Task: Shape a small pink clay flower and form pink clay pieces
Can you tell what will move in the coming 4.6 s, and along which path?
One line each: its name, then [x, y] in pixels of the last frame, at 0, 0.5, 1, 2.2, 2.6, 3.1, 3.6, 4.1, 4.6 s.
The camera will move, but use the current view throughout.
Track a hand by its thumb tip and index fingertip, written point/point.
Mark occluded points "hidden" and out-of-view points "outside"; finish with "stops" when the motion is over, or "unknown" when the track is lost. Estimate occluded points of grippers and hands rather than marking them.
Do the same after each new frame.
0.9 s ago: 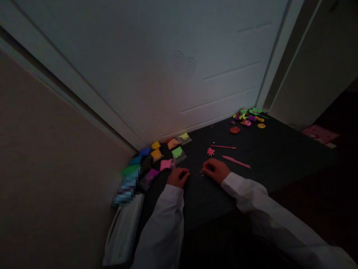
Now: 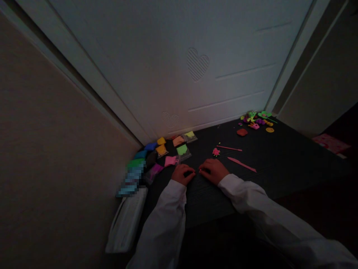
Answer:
left hand: [195, 174]/[195, 172] [196, 175]/[195, 172] [195, 174]/[195, 172] [190, 168]/[191, 168] [189, 166]/[189, 166] stops
right hand: [201, 173]/[199, 170] [199, 175]/[197, 171] [206, 170]/[202, 168] [208, 167]/[203, 164] [206, 166]/[201, 165] stops

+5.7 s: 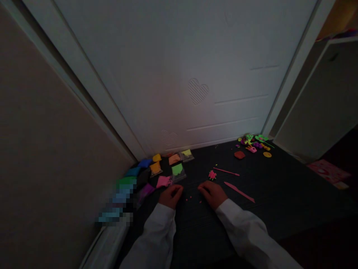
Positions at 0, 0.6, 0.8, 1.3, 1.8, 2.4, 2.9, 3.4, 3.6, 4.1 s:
left hand: [183, 188]/[183, 189] [183, 189]/[183, 189] [183, 189]/[183, 189] [183, 189]/[184, 189] [183, 189]/[184, 189] [184, 189]/[185, 189] [183, 189]/[185, 189] [185, 186]/[187, 186] [190, 184]/[192, 184] [193, 186]/[196, 188]
right hand: [200, 188]/[198, 190] [200, 190]/[206, 195] [201, 190]/[203, 192] [200, 192]/[202, 196] [199, 195]/[201, 194] [200, 192]/[199, 190] [196, 189]/[197, 189] [197, 186]/[195, 184] stops

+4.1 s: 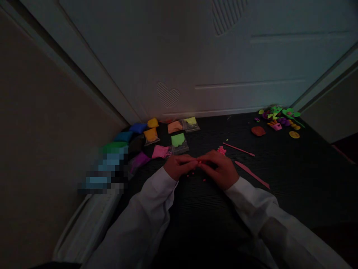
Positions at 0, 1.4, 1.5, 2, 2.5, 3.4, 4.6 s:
small pink clay lump: [199, 162] [190, 155] [191, 155] [190, 154] [191, 154] [187, 155] [176, 162]
left hand: [197, 163]/[199, 164] [187, 152]/[190, 154] [188, 152]/[190, 154] [188, 153]/[191, 155] [187, 152]/[190, 155] [185, 154]/[188, 155] [169, 162]/[175, 161]
right hand: [201, 166]/[196, 161] [202, 169]/[199, 167] [203, 167]/[199, 164] [201, 173]/[199, 170] [206, 170]/[203, 166] [209, 174]/[207, 172] [209, 172]/[209, 170]

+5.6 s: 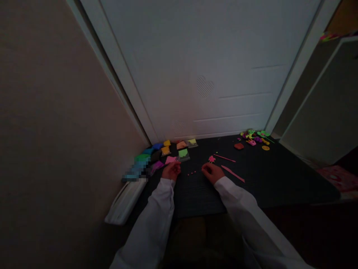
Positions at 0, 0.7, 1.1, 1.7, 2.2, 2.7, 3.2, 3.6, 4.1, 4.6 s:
small pink clay lump: [180, 164] [182, 162] [187, 157] [190, 160] [191, 160] [191, 159] [191, 160] [191, 160] [188, 158] [186, 156]
left hand: [175, 163]/[179, 163] [179, 163]/[182, 164] [184, 156]/[188, 159] [187, 159]/[190, 161] [188, 159]/[191, 161] [188, 159]/[191, 161] [188, 159]/[191, 161] [188, 159]/[191, 161] [185, 157]/[188, 158] [181, 155]/[186, 156]
right hand: [203, 170]/[202, 170] [201, 169]/[203, 174] [196, 170]/[195, 170] [198, 170]/[195, 168] [197, 173]/[199, 173] [198, 173]/[196, 172] [197, 175]/[200, 175] [199, 172]/[194, 171] [196, 177]/[197, 178] [195, 179]/[199, 179]

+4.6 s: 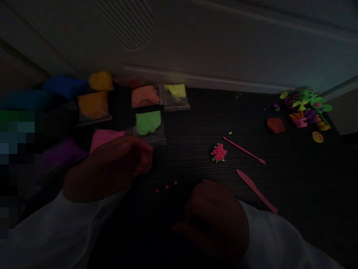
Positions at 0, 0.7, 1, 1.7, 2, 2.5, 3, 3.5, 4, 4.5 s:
left hand: [133, 145]/[150, 149] [138, 145]/[152, 150] [141, 147]/[155, 150] [144, 148]/[155, 151] [144, 149]/[156, 151] stops
right hand: [176, 237]/[186, 221] [183, 220]/[178, 211] [181, 227]/[185, 220] [183, 222]/[180, 214] [182, 220]/[185, 213] [184, 215]/[180, 209] [186, 213]/[178, 206] [183, 213]/[181, 204] [182, 217]/[178, 206] [185, 214]/[177, 205]

